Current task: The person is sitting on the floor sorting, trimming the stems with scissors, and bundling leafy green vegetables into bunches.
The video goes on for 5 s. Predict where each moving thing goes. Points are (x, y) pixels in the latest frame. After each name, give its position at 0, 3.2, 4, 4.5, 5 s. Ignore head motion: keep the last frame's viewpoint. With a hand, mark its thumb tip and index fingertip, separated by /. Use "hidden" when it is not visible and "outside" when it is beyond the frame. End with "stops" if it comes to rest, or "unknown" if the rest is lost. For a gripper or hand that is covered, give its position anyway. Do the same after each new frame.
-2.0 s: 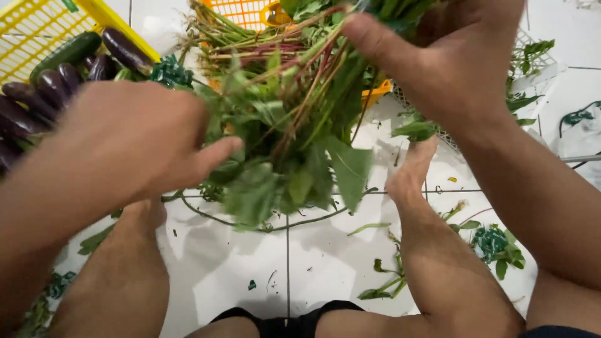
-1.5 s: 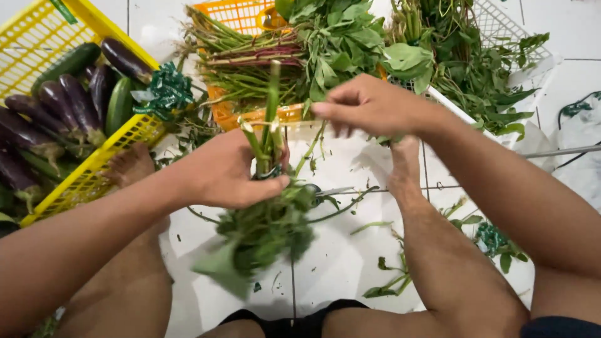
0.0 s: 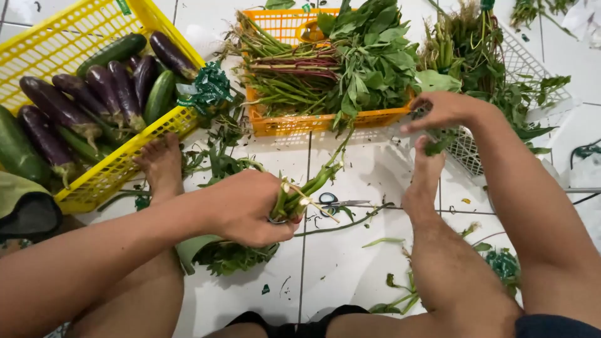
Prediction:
bunch of leafy greens with green and red stems: (258, 225) (30, 198) (214, 302) outside outside
scissors with black and teal handles: (338, 204) (338, 204) (383, 259) (447, 248) outside
left hand: (291, 223)/(272, 225) outside (183, 330)/(169, 323) outside outside
right hand: (407, 134)/(415, 115) (301, 179)/(308, 169) (326, 213)/(326, 200) (379, 182)/(381, 175) outside

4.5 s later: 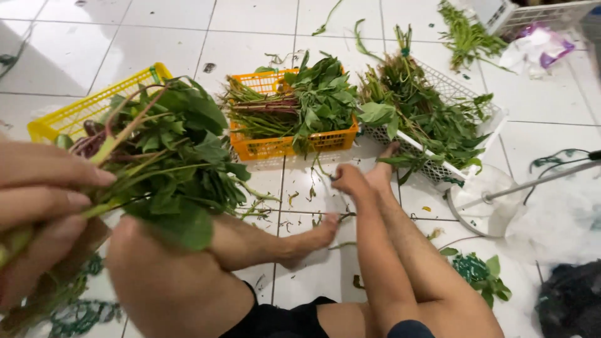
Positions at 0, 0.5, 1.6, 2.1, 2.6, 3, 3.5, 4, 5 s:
bunch of leafy greens with green and red stems: (136, 169) (110, 138) (288, 156) (192, 120) (236, 135) (260, 140) (269, 171) (275, 173) (275, 174)
scissors with black and teal handles: (336, 180) (442, 127) (382, 151) (379, 161) (252, 304) (322, 324) (299, 174) (293, 176) (291, 173)
green tape band: hidden hidden hidden (146, 114) (215, 104) (230, 109) (248, 133) (264, 141) (265, 144)
left hand: (83, 218)/(74, 196) (101, 171)/(78, 160) (268, 103)/(263, 102) (131, 125)/(121, 102) (210, 101)/(208, 91) (224, 106)/(229, 97) (234, 114)/(251, 118) (254, 122)/(275, 127) (257, 125)/(280, 138)
right hand: (338, 185)/(339, 180) (462, 122)/(475, 105) (380, 153)/(388, 145) (369, 163)/(378, 149) (301, 283)/(281, 284) (378, 297)/(353, 287) (284, 179)/(292, 160) (288, 186)/(293, 169) (287, 184)/(291, 167)

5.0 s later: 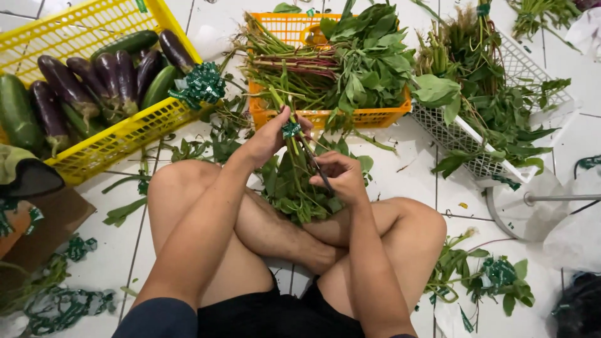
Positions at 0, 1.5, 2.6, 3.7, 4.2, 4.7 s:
scissors with black and teal handles: (316, 166) (370, 169) (377, 169) (340, 160) (356, 154) (356, 154)
green tape band: (292, 130) (287, 126) (298, 122) (305, 125) (304, 128) (305, 133)
left hand: (286, 104)/(311, 123) (299, 136)/(298, 116) (288, 120)/(286, 98) (297, 125)/(296, 101) (291, 125)/(302, 119) (292, 125)/(296, 144)
right hand: (311, 181)/(318, 160) (360, 161)/(376, 167) (381, 159)/(390, 161) (337, 151)/(349, 157) (359, 157)/(361, 154) (303, 167)/(321, 142)

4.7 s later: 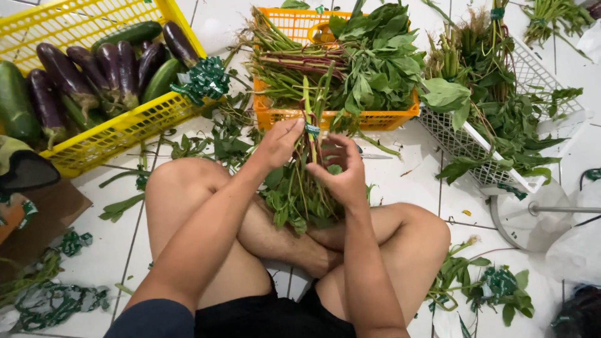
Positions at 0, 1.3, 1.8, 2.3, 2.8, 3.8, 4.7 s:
bunch of leafy greens with green and red stems: (305, 169) (311, 165) (312, 168) (311, 172) (313, 180) stops
scissors with black and teal handles: (368, 156) (368, 156) (354, 157) (362, 155) (387, 156) (361, 179) (359, 177)
green tape band: (312, 130) (311, 128) (316, 134) (306, 138) (309, 144) (314, 153) (313, 155)
left hand: (299, 121)/(302, 141) (319, 140)/(320, 126) (321, 154)/(326, 142) (326, 165)/(324, 156) (335, 175)/(324, 138) (328, 180)/(308, 131) (331, 179)/(309, 133)
right hand: (308, 165)/(328, 140) (350, 166)/(351, 150) (350, 169)/(356, 160) (354, 161)/(359, 159) (399, 160)/(398, 148) (356, 199)/(376, 176) (360, 191)/(376, 176)

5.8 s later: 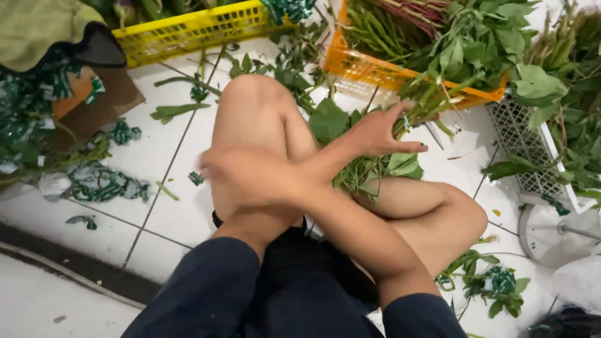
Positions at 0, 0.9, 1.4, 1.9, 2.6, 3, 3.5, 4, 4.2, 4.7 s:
bunch of leafy greens with green and red stems: (376, 146) (387, 153) (386, 160) (387, 161) (389, 142) (472, 81) (477, 72) stops
green tape band: (404, 122) (412, 130) hidden hidden (459, 173) (500, 209) (470, 169) (414, 143) (423, 143) (415, 146)
left hand: (423, 150)/(405, 107) (406, 131)/(412, 111) (412, 143)/(413, 116) (410, 147)/(416, 122) (345, 71)/(389, 96) outside (407, 77)/(396, 60) (412, 137)/(411, 143) (418, 142)/(406, 144) (416, 141)/(397, 146)
right hand: (220, 172)/(217, 168) (432, 139)/(462, 134) (419, 138)/(431, 135) (443, 140)/(439, 139) (486, 159)/(479, 153) (547, 214)/(537, 206) (485, 172)/(494, 168) (409, 145)/(419, 136) (413, 146)/(422, 137) (419, 146)/(431, 136)

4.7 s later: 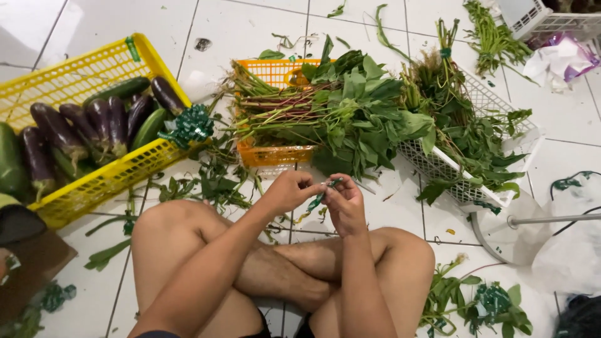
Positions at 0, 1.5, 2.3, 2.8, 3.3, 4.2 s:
green tape band: (323, 192) (326, 184) (199, 116) hidden hidden hidden
left hand: (320, 188)/(308, 198) (313, 205)/(308, 205) (313, 210)/(312, 205) (311, 210)/(305, 215) (318, 214)/(305, 206) (331, 259)/(332, 255)
right hand: (328, 190)/(333, 178) (324, 178)/(336, 170) (204, 117)/(205, 109) (271, 150)/(271, 132) (350, 306)/(366, 273) (426, 321)/(426, 321)

